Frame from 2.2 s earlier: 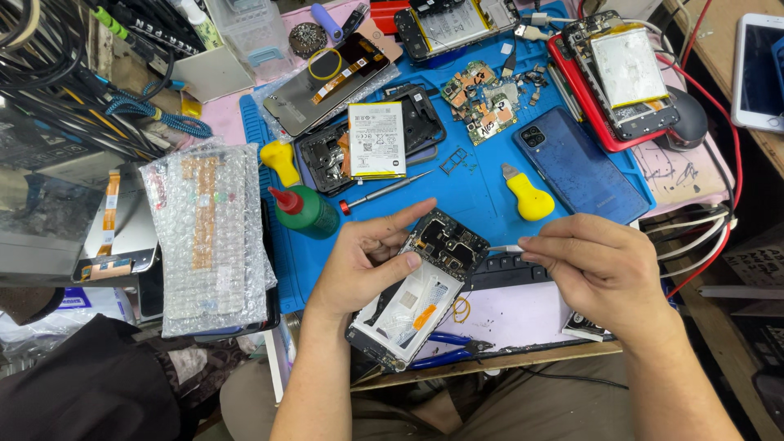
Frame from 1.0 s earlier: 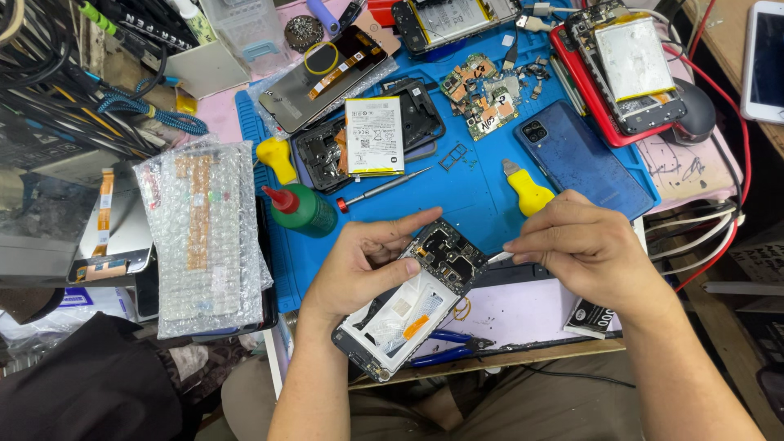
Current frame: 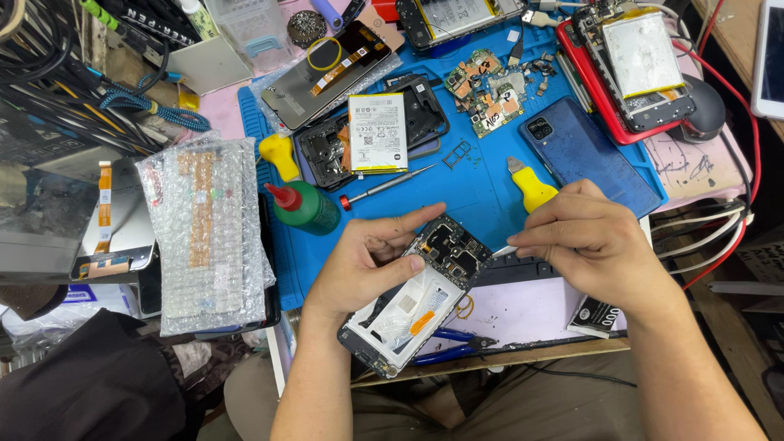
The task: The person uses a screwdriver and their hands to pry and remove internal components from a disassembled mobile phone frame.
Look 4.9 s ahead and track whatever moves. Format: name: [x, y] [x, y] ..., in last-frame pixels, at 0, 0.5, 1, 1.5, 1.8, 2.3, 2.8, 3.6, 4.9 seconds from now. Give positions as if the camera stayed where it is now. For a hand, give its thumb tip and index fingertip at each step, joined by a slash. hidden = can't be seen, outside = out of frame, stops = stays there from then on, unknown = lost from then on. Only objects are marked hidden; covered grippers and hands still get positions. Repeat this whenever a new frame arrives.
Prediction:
disassembled phone frame: [415, 295] [424, 284] [427, 286] [424, 282] [425, 275] [425, 265] [415, 258] [417, 262] [412, 248]
thin metal pry tool: [507, 250] [516, 247] hidden hidden hidden hidden hidden [586, 207] hidden
left hand: [422, 266]/[438, 211] [426, 260]/[438, 207] [429, 269]/[442, 204] [429, 264]/[438, 201] [427, 254]/[433, 197] [426, 243]/[428, 192] [415, 228]/[414, 181] [413, 227]/[408, 179] [409, 219]/[402, 168]
right hand: [526, 253]/[517, 241] [535, 255]/[531, 240] [506, 279]/[508, 241] [490, 261]/[500, 240] [492, 242]/[496, 229] [489, 227]/[490, 208] [482, 216]/[480, 196] [496, 214]/[472, 202] [485, 215]/[473, 181]

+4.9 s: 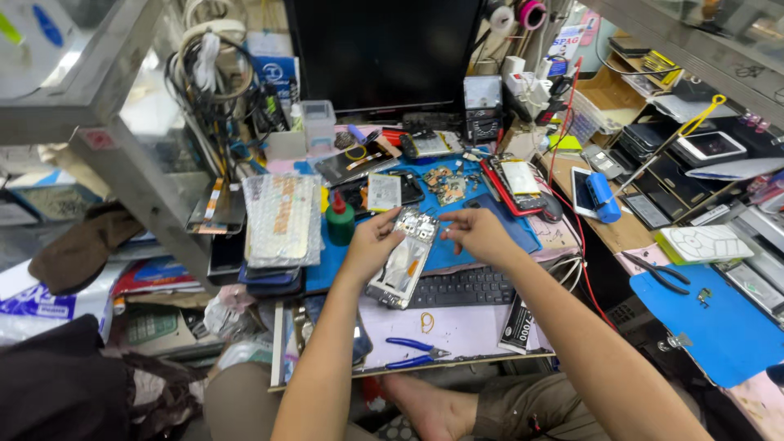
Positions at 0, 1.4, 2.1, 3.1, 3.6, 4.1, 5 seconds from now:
disassembled phone frame: [403, 257] [413, 257] [416, 248] [413, 262] [411, 261] [415, 253] [424, 253]
thin metal pry tool: hidden hidden [451, 216] [458, 222] [464, 220] [456, 181] [444, 199]
left hand: [404, 235]/[401, 209] [408, 236]/[404, 207] [408, 236]/[405, 209] [408, 243]/[410, 221] [406, 242]/[407, 218] [414, 236]/[411, 214] [423, 238]/[420, 215]
right hand: [447, 234]/[440, 219] [450, 219]/[450, 218] [443, 220]/[446, 220] [479, 220]/[464, 214] [477, 219]/[483, 214] [470, 192]/[471, 184] [470, 208]/[451, 191]

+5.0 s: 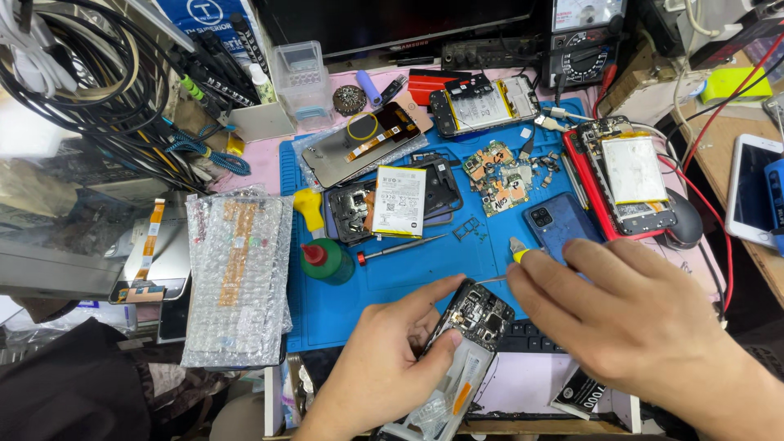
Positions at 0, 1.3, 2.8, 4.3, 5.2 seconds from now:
disassembled phone frame: [453, 365] [442, 335] [373, 285] [370, 302] [370, 308]
thin metal pry tool: [502, 278] [495, 277] [488, 299] [498, 335] [499, 334]
left hand: [454, 341]/[455, 279] outside/[519, 387] [404, 309]/[427, 255] [380, 333]/[433, 277] [378, 338]/[430, 276]
right hand: [554, 307]/[519, 268] [506, 274]/[498, 278] [506, 314]/[486, 301] [520, 353]/[503, 345] [520, 356]/[507, 343]

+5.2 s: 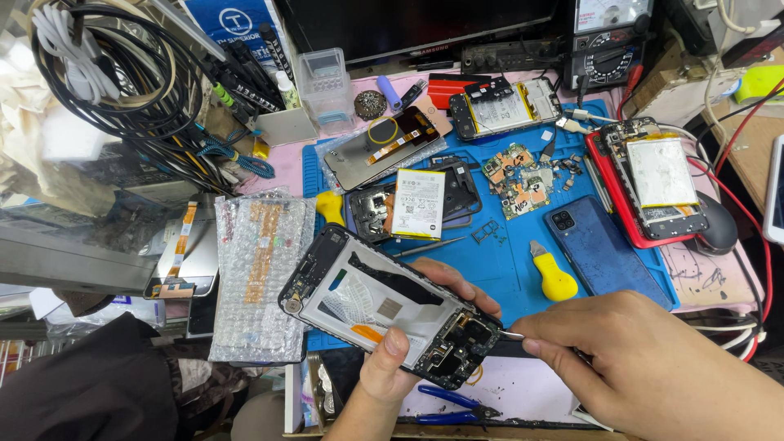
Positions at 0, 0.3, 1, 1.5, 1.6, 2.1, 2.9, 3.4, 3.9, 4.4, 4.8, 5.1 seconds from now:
disassembled phone frame: [390, 307] [389, 309] [389, 311] [394, 310] [393, 308] [405, 302] [467, 360] [422, 277] [420, 286] [449, 264] [449, 250] [443, 250]
thin metal pry tool: [519, 337] [520, 337] [520, 332] [521, 326] [522, 326] [523, 315] [536, 278] [530, 302] [530, 318] [523, 296] [533, 284] [538, 289]
left hand: [397, 337]/[450, 277] [397, 341]/[451, 278] [396, 339]/[446, 279] [404, 327]/[437, 271] [403, 329]/[436, 272] [421, 324]/[434, 268] [474, 362]/[471, 370] [438, 291]/[438, 253] [440, 294]/[445, 261] [454, 270]/[453, 244] [454, 280]/[451, 235] [451, 300]/[446, 241]
right hand: [541, 360]/[527, 346] [541, 360]/[528, 344] [538, 354]/[528, 339] [544, 348]/[530, 331] [542, 348]/[529, 332] [532, 330]/[520, 314] [548, 299]/[538, 288] [552, 319]/[541, 310] [540, 341]/[527, 318] [525, 311]/[529, 299] [526, 293]/[533, 288] [538, 295]/[534, 292]

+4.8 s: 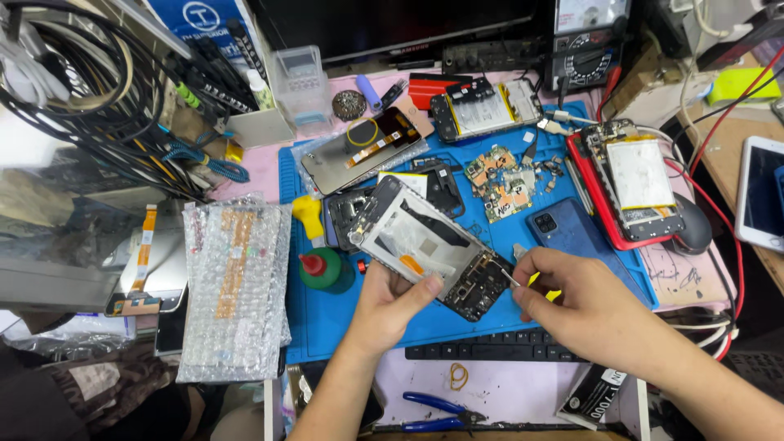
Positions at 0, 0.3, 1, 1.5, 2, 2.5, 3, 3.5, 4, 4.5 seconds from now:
disassembled phone frame: [430, 249] [424, 249] [422, 252] [415, 253] [415, 246] [419, 258] [410, 256] [423, 262] [451, 264] [451, 269]
thin metal pry tool: [516, 282] [521, 287] [533, 301] [503, 331] [549, 344] [598, 213] [550, 286] [533, 277] [532, 298] [512, 295]
left hand: [436, 280]/[432, 234] [433, 301]/[427, 240] [444, 315]/[438, 257] [446, 321]/[437, 262] [447, 307]/[436, 253] [444, 324]/[430, 255] [444, 319]/[428, 251] [442, 321]/[426, 256] [431, 298]/[450, 266] [429, 291]/[451, 268]
right hand: [509, 291]/[515, 285] [521, 294]/[517, 290] [530, 282]/[527, 283] [514, 345]/[500, 339] [516, 326]/[495, 315] [613, 252]/[589, 206] [556, 302]/[552, 269] [564, 295]/[538, 273] [571, 297]/[550, 288] [549, 313]/[526, 286]

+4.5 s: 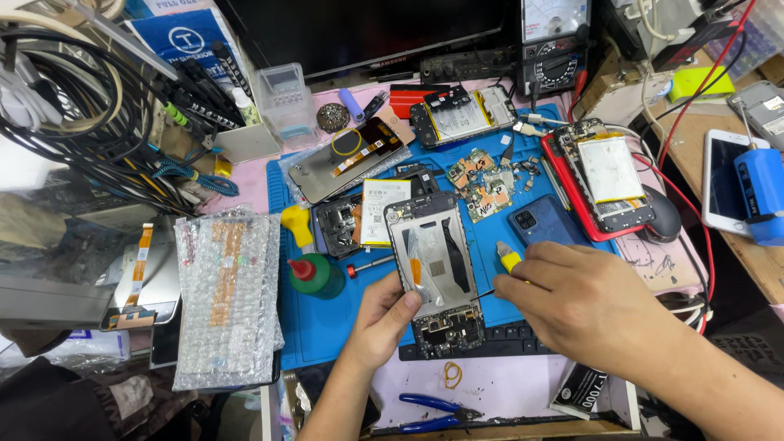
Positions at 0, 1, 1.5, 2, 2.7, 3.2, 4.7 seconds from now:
disassembled phone frame: [435, 274] [441, 293] [449, 305] [444, 301] [440, 296] [448, 258] [478, 305]
thin metal pry tool: [489, 293] [470, 320] [467, 332] [463, 327] [466, 318] [473, 287] [470, 294]
left hand: [414, 295]/[435, 273] [417, 295]/[438, 277] [426, 296]/[446, 289] [422, 286]/[445, 279] [415, 281]/[427, 244] [432, 346]/[416, 236] [430, 358]/[448, 281]
right hand: [524, 309]/[500, 284] [487, 326]/[487, 313] [506, 345]/[483, 320] [503, 344]/[478, 321] [480, 326]/[482, 312] [499, 304]/[486, 286] [513, 322]/[481, 289]

